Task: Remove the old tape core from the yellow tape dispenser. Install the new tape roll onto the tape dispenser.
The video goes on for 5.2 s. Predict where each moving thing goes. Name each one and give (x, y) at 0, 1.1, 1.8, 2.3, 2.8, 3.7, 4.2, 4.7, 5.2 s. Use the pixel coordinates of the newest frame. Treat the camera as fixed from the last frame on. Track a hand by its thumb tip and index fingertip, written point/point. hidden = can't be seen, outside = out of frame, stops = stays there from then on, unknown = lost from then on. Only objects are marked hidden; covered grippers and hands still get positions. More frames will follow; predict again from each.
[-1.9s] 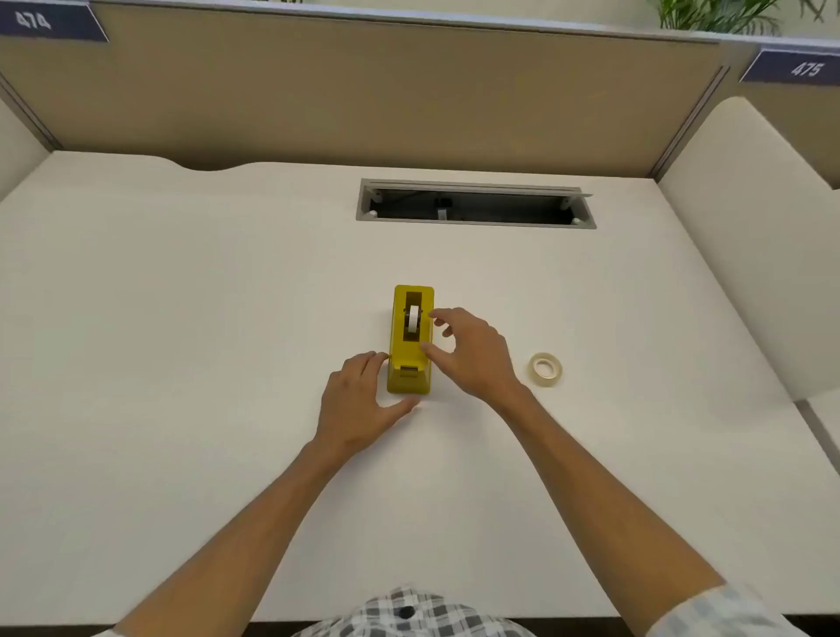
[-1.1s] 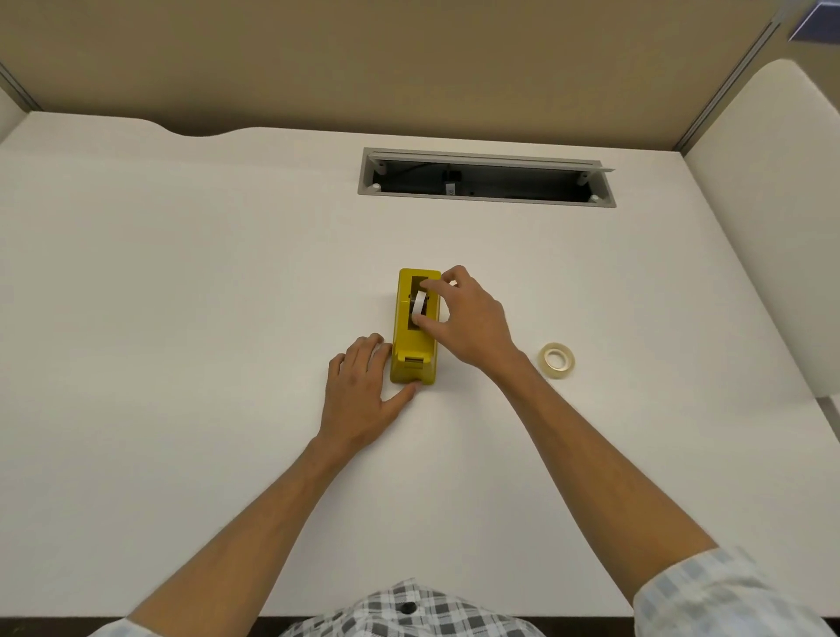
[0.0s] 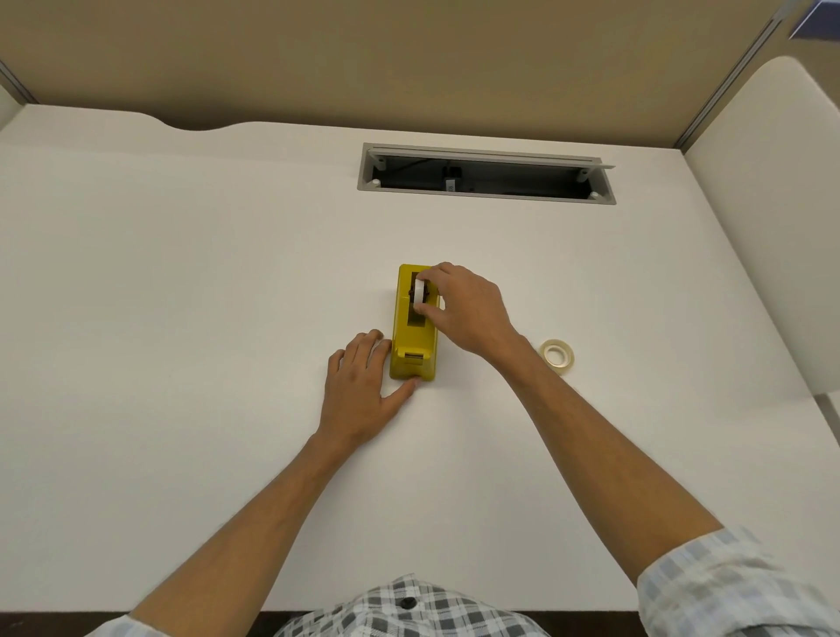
empty white tape core: (419, 292) (423, 294) (425, 332) (435, 357) (452, 370) (497, 386) stops
black dispenser spindle: (413, 293) (416, 295) (415, 334) (425, 358) (420, 367) (431, 376) (428, 373) (432, 363) (433, 358)
roll of clear yellowish tape: (555, 356) (555, 356) (555, 356) (555, 356) (555, 356) (555, 356) (555, 356) (555, 357) (546, 341)
left hand: (413, 377)/(386, 346) (405, 379)/(386, 342) (405, 344)/(407, 315) (416, 368)/(422, 339) (407, 372)/(413, 345) (421, 383)/(425, 351) (418, 380)/(422, 351) (423, 369)/(427, 342) (424, 364)/(427, 336)
right hand: (417, 300)/(420, 272) (422, 309)/(421, 280) (422, 353)/(423, 316) (434, 380)/(433, 338) (450, 394)/(453, 352) (481, 399)/(499, 378) (502, 377)/(521, 362) (545, 372)/(561, 353) (541, 353)/(554, 334)

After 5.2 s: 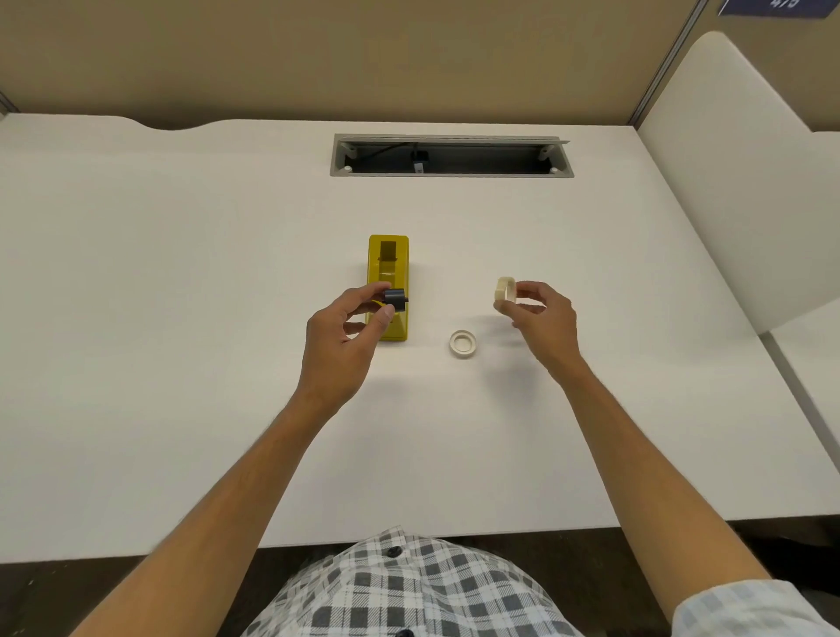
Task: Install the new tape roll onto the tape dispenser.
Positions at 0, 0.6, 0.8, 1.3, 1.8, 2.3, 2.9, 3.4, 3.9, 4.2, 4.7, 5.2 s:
black dispenser spindle: (394, 299) (414, 296) (419, 299) (418, 301) (410, 302) (400, 285) (380, 256) (377, 243) (379, 246) (379, 248) (380, 251) (380, 256)
roll of clear yellowish tape: (505, 293) (459, 299) (445, 302) (429, 303) (420, 304) (407, 293) (387, 266) (385, 249) (387, 255) (386, 255) (387, 260) (385, 264)
left hand: (387, 306)/(389, 283) (403, 302)/(410, 280) (408, 305)/(415, 280) (413, 308)/(419, 282) (406, 312)/(408, 284) (397, 301)/(398, 277) (381, 275)/(383, 257) (382, 258)/(384, 241) (382, 261)/(384, 248) (381, 263)/(383, 249) (380, 265)/(382, 248) (381, 282)/(378, 250)
right hand: (500, 303)/(513, 288) (464, 312)/(459, 284) (445, 318)/(447, 279) (427, 326)/(434, 277) (432, 306)/(425, 287) (423, 302)/(417, 279) (394, 275)/(394, 262) (396, 258)/(394, 247) (394, 262)/(395, 252) (392, 262)/(395, 246) (386, 271)/(392, 248) (383, 275)/(390, 248)

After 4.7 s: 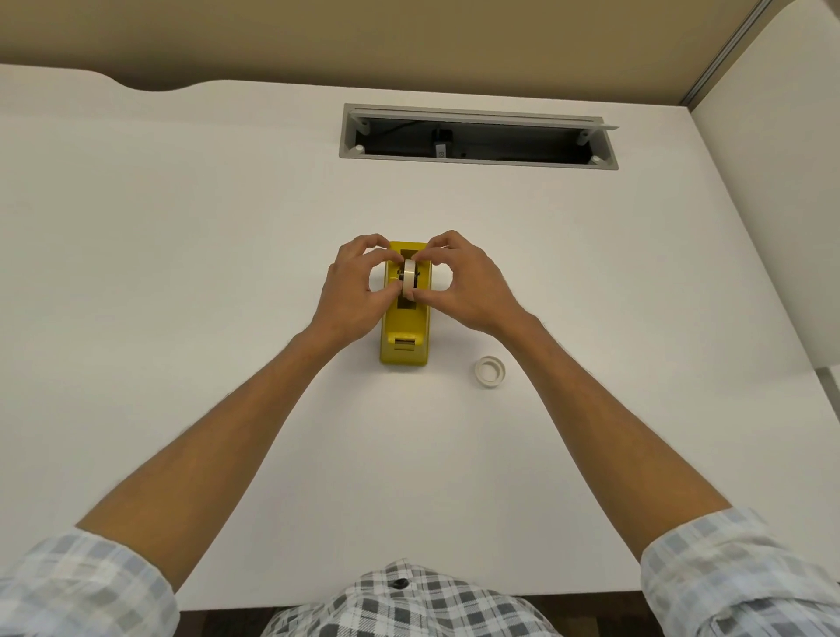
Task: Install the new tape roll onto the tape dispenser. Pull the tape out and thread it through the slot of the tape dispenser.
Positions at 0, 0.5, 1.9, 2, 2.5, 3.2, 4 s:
left hand: (400, 281)/(402, 259) (400, 300)/(398, 261) (413, 286)/(408, 255) (413, 286)/(409, 262) (414, 288)/(414, 261) (411, 279)/(410, 260) (414, 286)/(413, 262)
right hand: (407, 290)/(413, 259) (403, 295)/(411, 259) (420, 270)/(422, 269) (417, 272)/(418, 266) (417, 276)/(422, 271) (416, 267)/(420, 271) (414, 269)/(417, 268)

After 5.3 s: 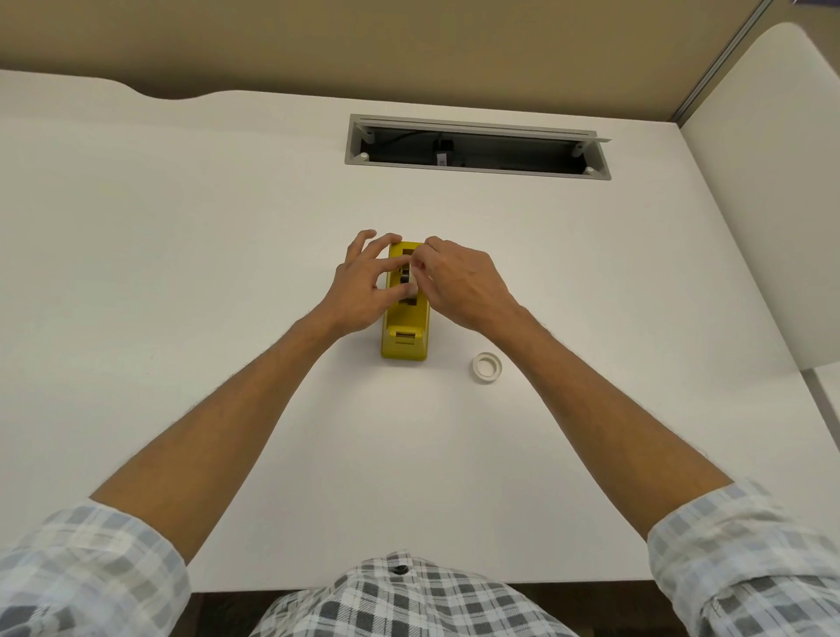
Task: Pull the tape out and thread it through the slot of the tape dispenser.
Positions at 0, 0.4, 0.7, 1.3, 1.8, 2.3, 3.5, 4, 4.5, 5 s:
right hand: (416, 262)/(419, 261) (417, 263)/(419, 271) (427, 282)/(429, 281) (418, 273)/(418, 273) (433, 285)/(433, 293) (421, 282)/(424, 275) (426, 277)/(428, 275) (418, 273)/(415, 268) (425, 269)/(424, 274) (421, 258)/(423, 254)

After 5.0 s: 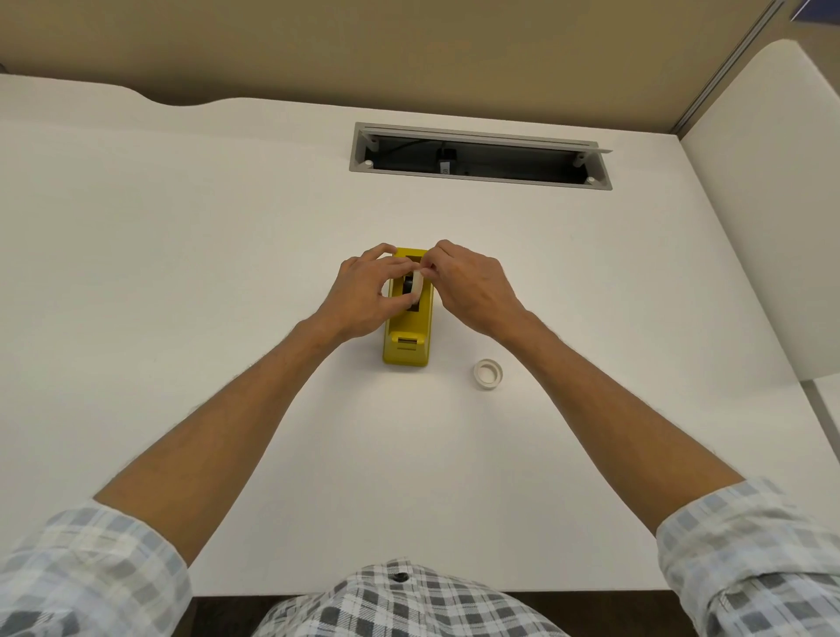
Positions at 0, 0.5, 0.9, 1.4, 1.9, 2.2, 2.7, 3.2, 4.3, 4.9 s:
left hand: (418, 289)/(419, 264) (417, 291)/(418, 265) (419, 288)/(419, 265) (418, 291)/(418, 267) (420, 292)/(419, 263) (419, 299)/(416, 264) (415, 303)/(417, 266) (421, 288)/(419, 267) (418, 300)/(415, 265) (400, 303)/(402, 260)
right hand: (424, 264)/(426, 261) (432, 257)/(427, 264) (418, 267)/(420, 266) (418, 280)/(422, 280) (426, 277)/(420, 269) (426, 272)/(422, 273) (428, 264)/(427, 266) (430, 261)/(428, 261) (417, 292)/(420, 299) (424, 328)/(427, 337)

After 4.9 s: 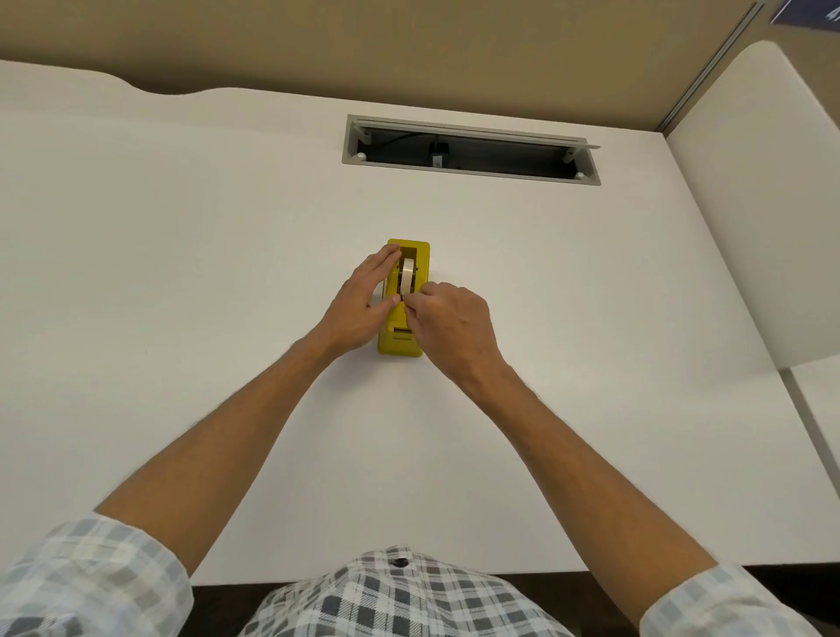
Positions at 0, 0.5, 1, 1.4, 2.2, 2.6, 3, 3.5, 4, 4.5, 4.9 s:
left hand: (395, 294)/(397, 251) (400, 297)/(394, 254) (399, 298)/(395, 289) (398, 299)/(398, 297) (387, 323)/(393, 320) (395, 332)/(399, 319) (396, 338)/(398, 319) (398, 332)/(398, 320) (398, 334)/(397, 320) (399, 337)/(395, 319) (393, 342)/(395, 315)
right hand: (420, 319)/(423, 326) (420, 338)/(421, 340) (420, 342)/(421, 353) (415, 346)/(418, 357) (412, 343)/(413, 350) (409, 336)/(412, 342) (405, 340)/(412, 343) (405, 353)/(408, 341) (410, 337)/(418, 320) (410, 335)/(419, 321) (415, 352)/(419, 320)

